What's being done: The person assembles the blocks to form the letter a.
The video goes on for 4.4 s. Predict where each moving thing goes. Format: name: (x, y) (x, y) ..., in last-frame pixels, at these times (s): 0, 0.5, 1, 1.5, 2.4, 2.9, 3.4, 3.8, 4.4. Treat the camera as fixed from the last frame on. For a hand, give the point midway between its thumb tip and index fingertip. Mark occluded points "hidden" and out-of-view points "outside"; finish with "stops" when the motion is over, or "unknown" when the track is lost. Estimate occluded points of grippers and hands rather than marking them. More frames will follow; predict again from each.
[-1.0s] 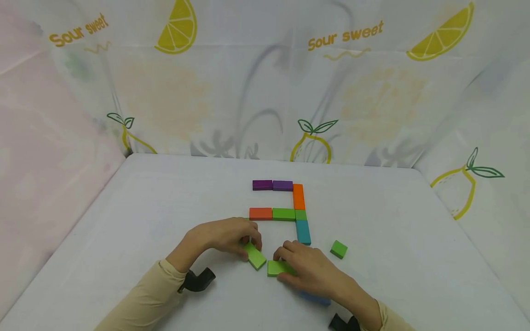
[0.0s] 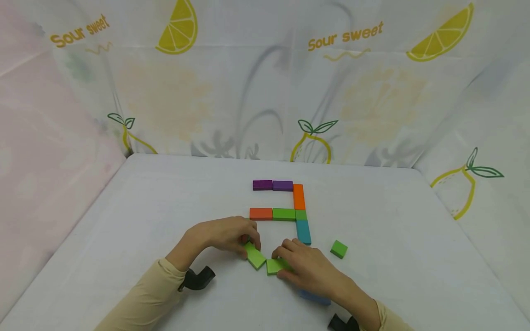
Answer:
right hand: (272, 270) (272, 269) (272, 269) (271, 270) (271, 270) (271, 269) (273, 264) (290, 246) (302, 244)

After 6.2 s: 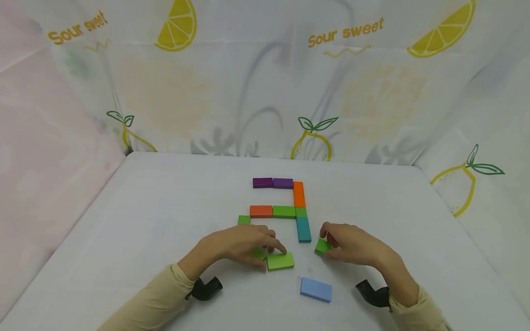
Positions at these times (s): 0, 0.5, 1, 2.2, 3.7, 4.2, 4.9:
small green square block: (323, 247) (309, 249) (305, 249) (302, 248) (301, 252) hidden hidden
left hand: (271, 264) (270, 264) (270, 265) (275, 266) (246, 253) (248, 252) (244, 235)
right hand: (320, 250) (306, 252) (302, 254) (301, 252) (287, 260) stops

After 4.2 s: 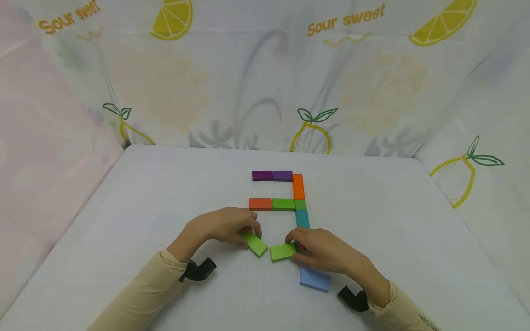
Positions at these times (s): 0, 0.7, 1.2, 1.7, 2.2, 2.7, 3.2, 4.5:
left hand: (247, 245) (243, 229) (238, 223) (240, 223) (244, 218) (244, 217) stops

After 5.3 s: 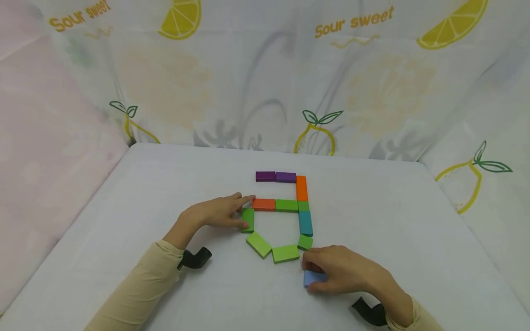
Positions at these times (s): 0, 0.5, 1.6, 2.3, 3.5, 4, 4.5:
light blue rectangular block: (315, 279) (321, 266) (323, 248) (322, 247) (322, 247) (321, 247) hidden
left hand: (247, 214) (246, 200) (254, 178) stops
right hand: (304, 284) (311, 270) (314, 252) (312, 250) stops

